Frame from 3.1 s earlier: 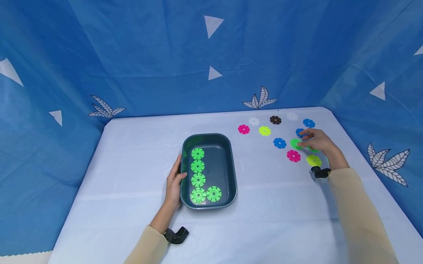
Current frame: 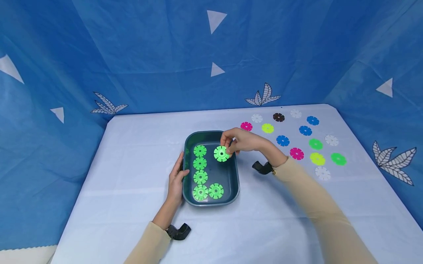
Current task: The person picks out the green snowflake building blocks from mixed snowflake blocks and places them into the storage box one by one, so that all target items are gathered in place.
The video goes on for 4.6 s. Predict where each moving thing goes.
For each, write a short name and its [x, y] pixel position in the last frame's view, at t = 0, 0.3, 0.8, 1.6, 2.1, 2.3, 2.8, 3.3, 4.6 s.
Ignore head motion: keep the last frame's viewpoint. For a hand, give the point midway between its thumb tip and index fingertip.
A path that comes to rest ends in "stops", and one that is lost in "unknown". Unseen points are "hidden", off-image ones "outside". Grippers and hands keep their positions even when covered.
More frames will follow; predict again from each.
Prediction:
green snowflake block: [221, 153] [213, 163] [212, 170] [215, 175] stops
right hand: [224, 151] [215, 159] [214, 167] [216, 172] [216, 173] [216, 173] [214, 169] [242, 154] [320, 143]

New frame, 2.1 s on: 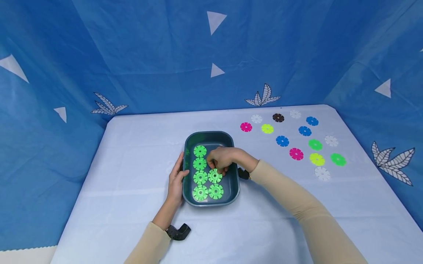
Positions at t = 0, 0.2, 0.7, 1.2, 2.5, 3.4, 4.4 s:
green snowflake block: [315, 144] [315, 144] [315, 144] [315, 144] [315, 144] [316, 144] [281, 142]
right hand: [216, 173] [216, 173] [214, 169] [242, 154] [320, 144] [322, 144] [285, 139]

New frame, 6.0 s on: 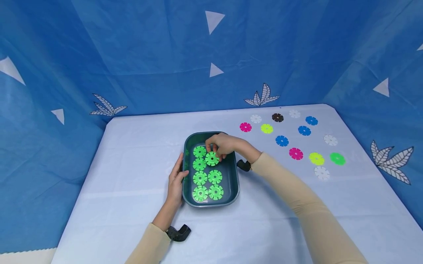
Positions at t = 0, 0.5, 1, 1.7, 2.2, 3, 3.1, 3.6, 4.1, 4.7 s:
right hand: [212, 155] [214, 159] [214, 160] [214, 159] [214, 149] [304, 145] [317, 144] [343, 155] [340, 159] [344, 155]

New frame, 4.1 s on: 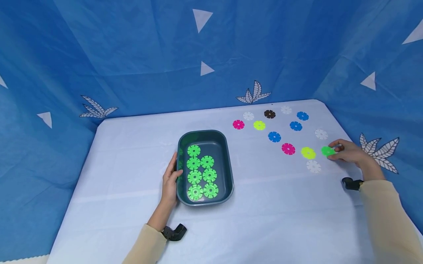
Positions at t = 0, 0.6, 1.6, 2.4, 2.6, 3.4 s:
green snowflake block: [329, 151] [328, 150] [253, 137] [208, 144] [206, 146] [206, 149]
right hand: [331, 153] [335, 149] [257, 135] [208, 139] [207, 141] [208, 143]

